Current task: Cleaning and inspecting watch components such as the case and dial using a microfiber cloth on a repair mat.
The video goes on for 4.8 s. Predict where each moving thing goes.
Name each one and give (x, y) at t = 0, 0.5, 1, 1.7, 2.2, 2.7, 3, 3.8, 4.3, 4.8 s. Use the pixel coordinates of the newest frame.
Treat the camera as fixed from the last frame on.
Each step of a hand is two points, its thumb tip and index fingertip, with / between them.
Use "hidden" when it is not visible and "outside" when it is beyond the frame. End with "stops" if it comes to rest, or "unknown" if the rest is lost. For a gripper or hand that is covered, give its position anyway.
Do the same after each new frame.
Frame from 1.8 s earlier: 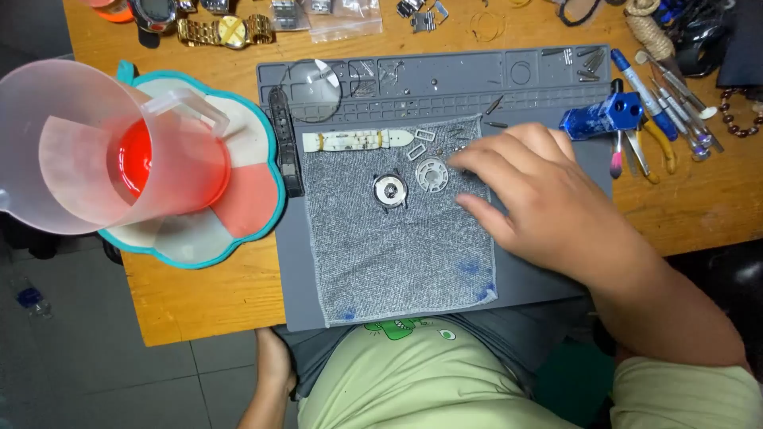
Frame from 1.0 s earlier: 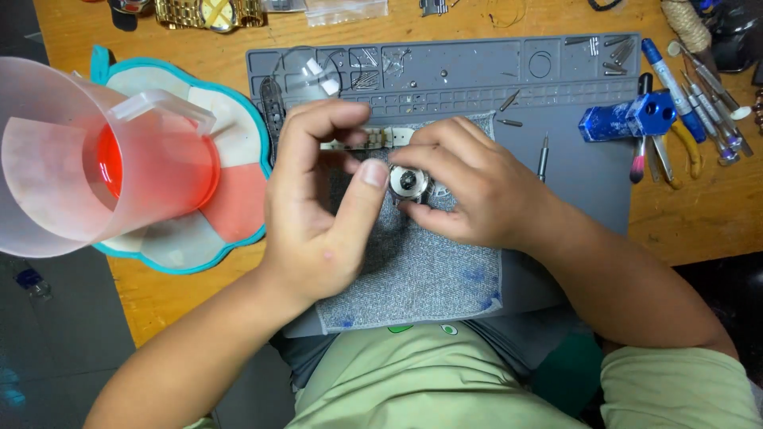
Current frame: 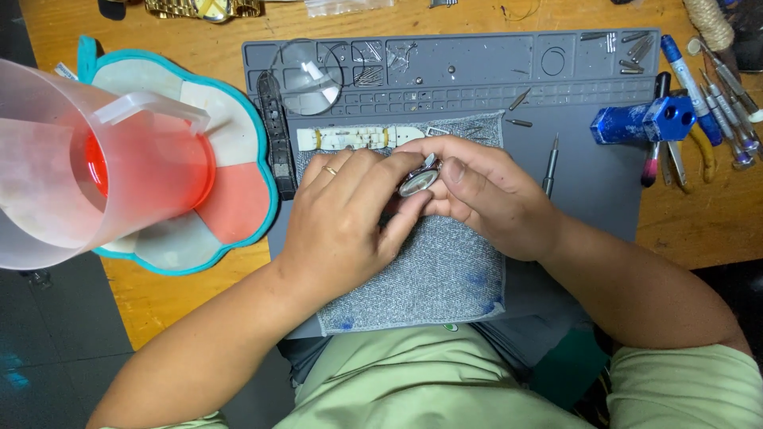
silver watch case: (418, 180) (429, 196) (436, 200) (401, 171) (406, 206) (398, 220) (397, 221) (396, 221) (403, 205) (427, 224)
round watch crystal: (418, 182) hidden hidden (402, 171) hidden hidden hidden hidden hidden (428, 224)
left hand: (422, 190)/(413, 164) (418, 214)/(440, 201) (419, 216)/(437, 205) (378, 172)/(380, 144) (412, 228)/(407, 193) (383, 226)/(370, 230) (379, 228)/(374, 230) (385, 230)/(385, 215) (401, 227)/(393, 205) (406, 225)/(420, 205)
right hand: (443, 165)/(398, 155) (445, 167)/(403, 160) (436, 169)/(415, 159) (425, 192)/(436, 180) (421, 198)/(412, 189) (403, 223)/(409, 216) (407, 224)/(421, 229) (407, 222)/(405, 211) (430, 198)/(425, 193) (441, 228)/(442, 211)

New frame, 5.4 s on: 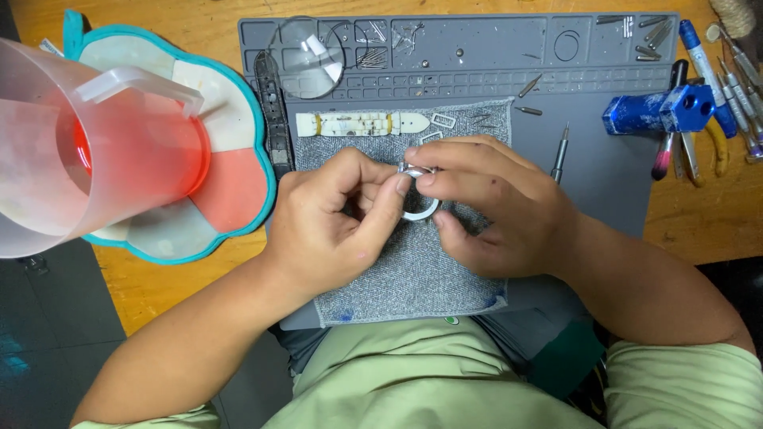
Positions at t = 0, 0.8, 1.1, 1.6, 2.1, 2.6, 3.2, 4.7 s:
silver watch case: (416, 194) (423, 234) (424, 226) stops
white watch dial: (424, 164) (424, 164) (424, 164) (424, 164) (424, 164) (425, 166) (486, 145) (421, 167)
round watch crystal: hidden hidden (385, 184) (429, 169) (446, 164) stops
left hand: (402, 182)/(387, 196) (382, 224)/(369, 207) (387, 191)/(383, 184) (418, 185)/(415, 174) (373, 177)/(370, 192) (405, 172)/(404, 147) (444, 186)/(427, 120) (385, 179)/(392, 145)
right hand: (438, 205)/(427, 184) (430, 264)/(450, 234) (425, 246)/(422, 212) (444, 163)/(440, 163) (448, 155)/(445, 135) (423, 184)/(420, 143) (523, 143)/(481, 95) (449, 193)/(453, 149)

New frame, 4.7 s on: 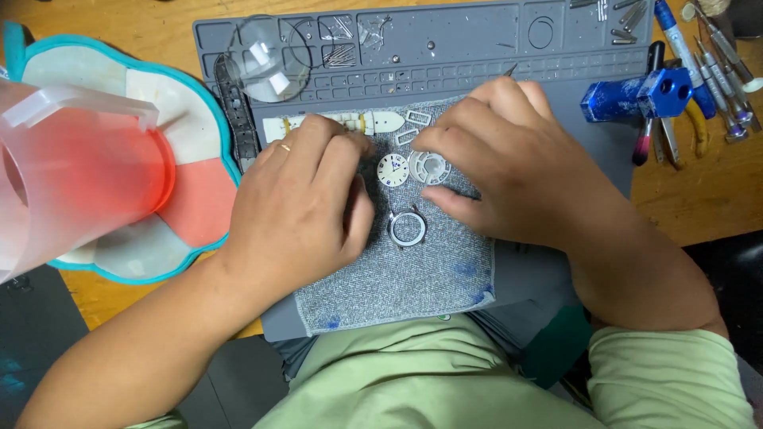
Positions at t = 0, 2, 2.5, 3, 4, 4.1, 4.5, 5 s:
dark microfiber cloth: hidden hidden hidden outside outside outside outside (610, 329)
left hand: (356, 186)/(360, 150) (381, 206)/(355, 199) (379, 204)/(352, 197) (380, 198)/(350, 192) (361, 194)/(318, 184) (360, 194)/(318, 184) (385, 218)/(346, 197) (420, 261)/(401, 225)

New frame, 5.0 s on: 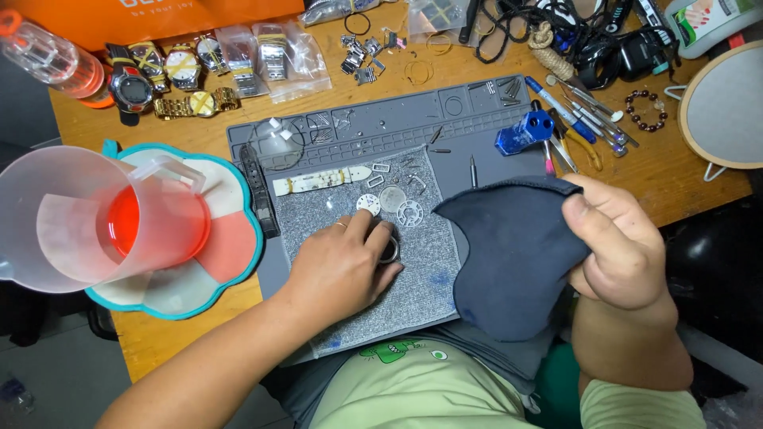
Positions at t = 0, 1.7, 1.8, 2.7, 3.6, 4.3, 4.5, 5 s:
silver watch case: (387, 249) (401, 176) (403, 184) (370, 177) (364, 176) (377, 187) (369, 183) (362, 185)
dark microfiber cloth: (510, 253) (405, 188) (409, 194) (383, 180) (375, 181) (388, 184) (381, 183) (373, 188)
right hand: (570, 197)/(536, 206) (413, 175)/(411, 148) (422, 176)/(420, 154) (377, 158)/(370, 146) (379, 160)/(374, 165) (387, 163)/(375, 171) (380, 168)/(367, 170) (378, 172)/(370, 171)

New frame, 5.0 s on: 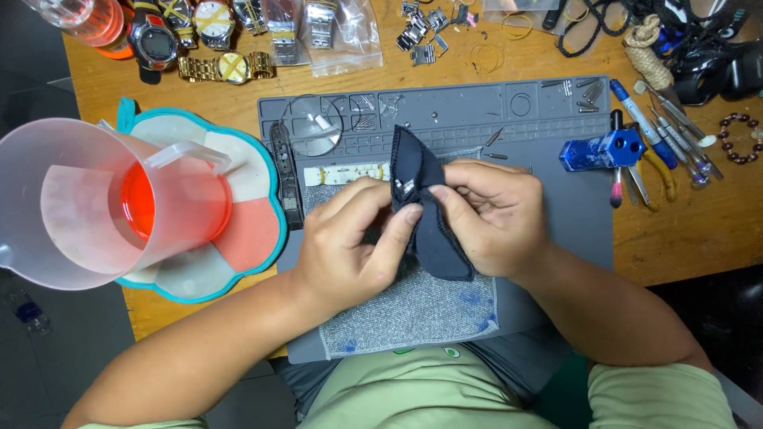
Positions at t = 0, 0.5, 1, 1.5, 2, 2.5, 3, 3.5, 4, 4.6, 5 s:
silver watch case: (407, 191) (424, 199) (434, 199) (422, 197) (431, 203) (438, 199) (427, 196) (422, 226) (410, 230) (449, 223) (442, 221)
dark microfiber cloth: (427, 209) (439, 222) (443, 226) (445, 220) (447, 230) (447, 236) (458, 236) (452, 253) (407, 255) (439, 251) (434, 245)
left hand: (410, 208)/(401, 210) (418, 220)/(419, 214) (420, 225)/(430, 201) (421, 216)/(425, 196) (417, 216)/(427, 203) (412, 221)/(435, 205) (411, 221)/(411, 214) (394, 212)/(393, 239) (399, 203)/(383, 232) (391, 231)/(415, 224) (404, 239)/(409, 228)
right hand: (433, 187)/(424, 184) (430, 191)/(433, 193) (429, 197)/(458, 204) (435, 181)/(428, 182) (431, 206)/(429, 185) (433, 209)/(450, 198) (427, 222)/(421, 189) (446, 214)/(444, 232) (431, 222)/(421, 229) (477, 225)/(460, 225) (467, 217)/(447, 213)

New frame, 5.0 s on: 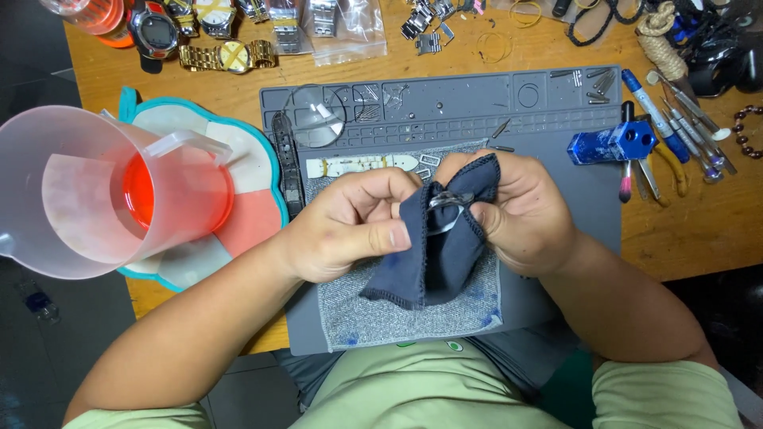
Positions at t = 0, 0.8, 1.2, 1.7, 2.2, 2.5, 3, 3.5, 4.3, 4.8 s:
silver watch case: (445, 213) (436, 223) (433, 214) (443, 234) (433, 209) (422, 195) (415, 195) (429, 193) (428, 188) (428, 183)
dark microfiber cloth: (436, 238) (419, 252) (416, 247) (433, 256) (429, 232) (419, 224) (414, 228) (421, 224) (448, 236) (450, 247)
left hand: (406, 232)/(411, 221) (402, 227)/(415, 227) (404, 204)/(410, 229) (415, 243)/(420, 245) (401, 192)/(417, 208) (390, 182)/(400, 205) (381, 175)/(389, 199) (392, 186)/(385, 208) (396, 189)/(407, 202) (396, 195)/(397, 211)
right hand: (471, 209)/(451, 206) (457, 220)/(440, 214) (458, 210)/(439, 218) (462, 218)/(438, 228) (438, 228)/(461, 216) (457, 197)/(462, 184) (472, 209)/(454, 192) (465, 195)/(457, 182) (470, 213)/(483, 192) (446, 200)/(465, 193)

